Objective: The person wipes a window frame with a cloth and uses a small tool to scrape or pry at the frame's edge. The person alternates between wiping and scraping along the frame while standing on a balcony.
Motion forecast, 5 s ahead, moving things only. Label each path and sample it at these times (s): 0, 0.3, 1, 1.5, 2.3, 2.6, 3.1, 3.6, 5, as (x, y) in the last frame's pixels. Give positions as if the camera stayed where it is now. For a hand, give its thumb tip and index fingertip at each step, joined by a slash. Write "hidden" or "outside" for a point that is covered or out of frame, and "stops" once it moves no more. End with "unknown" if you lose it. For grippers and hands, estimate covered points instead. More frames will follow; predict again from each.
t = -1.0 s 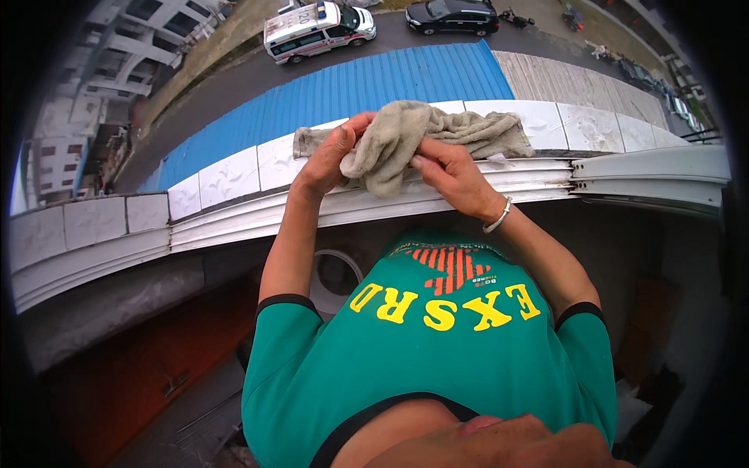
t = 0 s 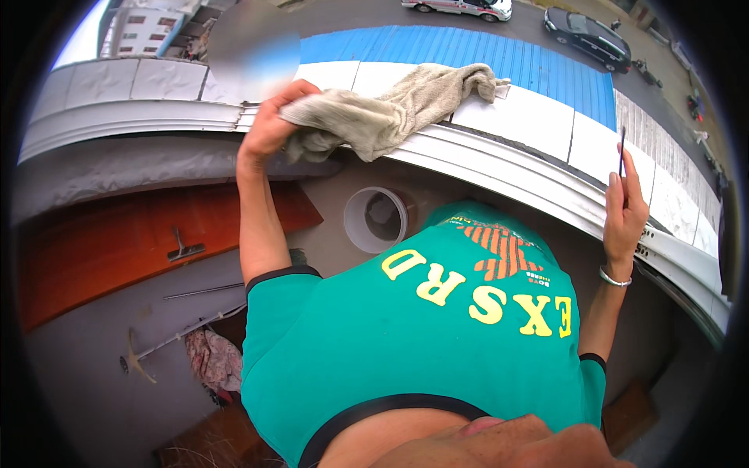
gray-beige cleaning cloth: (380, 113) (425, 103) (587, 150) (639, 197) (621, 186) (625, 185) (605, 130) (611, 157) (635, 191)
thin black scraping tool: (621, 154) (622, 175) (625, 206) (617, 306) hidden hidden (591, 320) (594, 293) (610, 295)
left hand: (309, 115)/(320, 101) (368, 135)/(376, 122) (566, 196)/(579, 189) (644, 156)/(643, 158) (579, 247)/(609, 254) (599, 240)/(621, 245) (638, 101)/(645, 105) (600, 202)/(620, 216) (599, 261)/(623, 256)
right hand: (613, 176)/(619, 146) (612, 193)/(623, 167) (609, 209)/(621, 187) (595, 300)/(607, 291) (570, 289)/(587, 278) (581, 298)/(580, 296) (566, 317)/(580, 308) (566, 296)/(583, 285) (595, 306)/(600, 286)

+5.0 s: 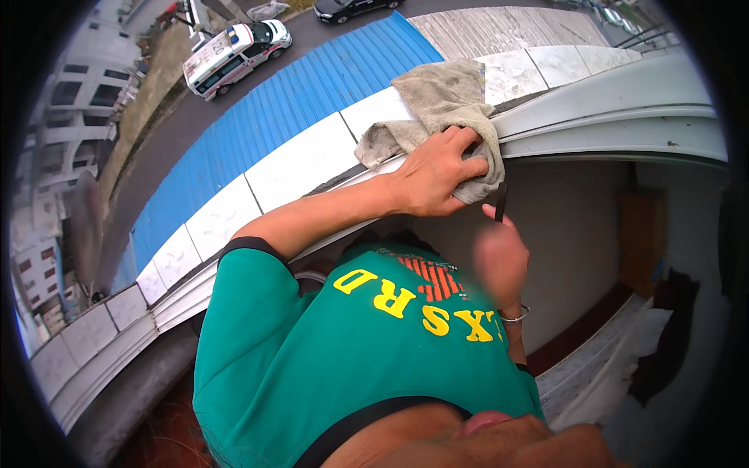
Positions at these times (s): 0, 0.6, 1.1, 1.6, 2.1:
gray-beige cleaning cloth: (445, 113) (441, 110) (443, 113) (404, 151) (415, 170)
thin black scraping tool: (500, 208) (487, 183) (478, 203) (491, 248) (541, 254)
left hand: (465, 196)/(482, 170) (465, 176)/(483, 159) (477, 139)/(501, 111) (402, 182)/(389, 178) (419, 189)/(455, 167)
right hand: (494, 230)/(485, 210) (493, 173)/(483, 175) (491, 178)/(476, 175) (478, 232)/(485, 219) (530, 221)/(541, 209)

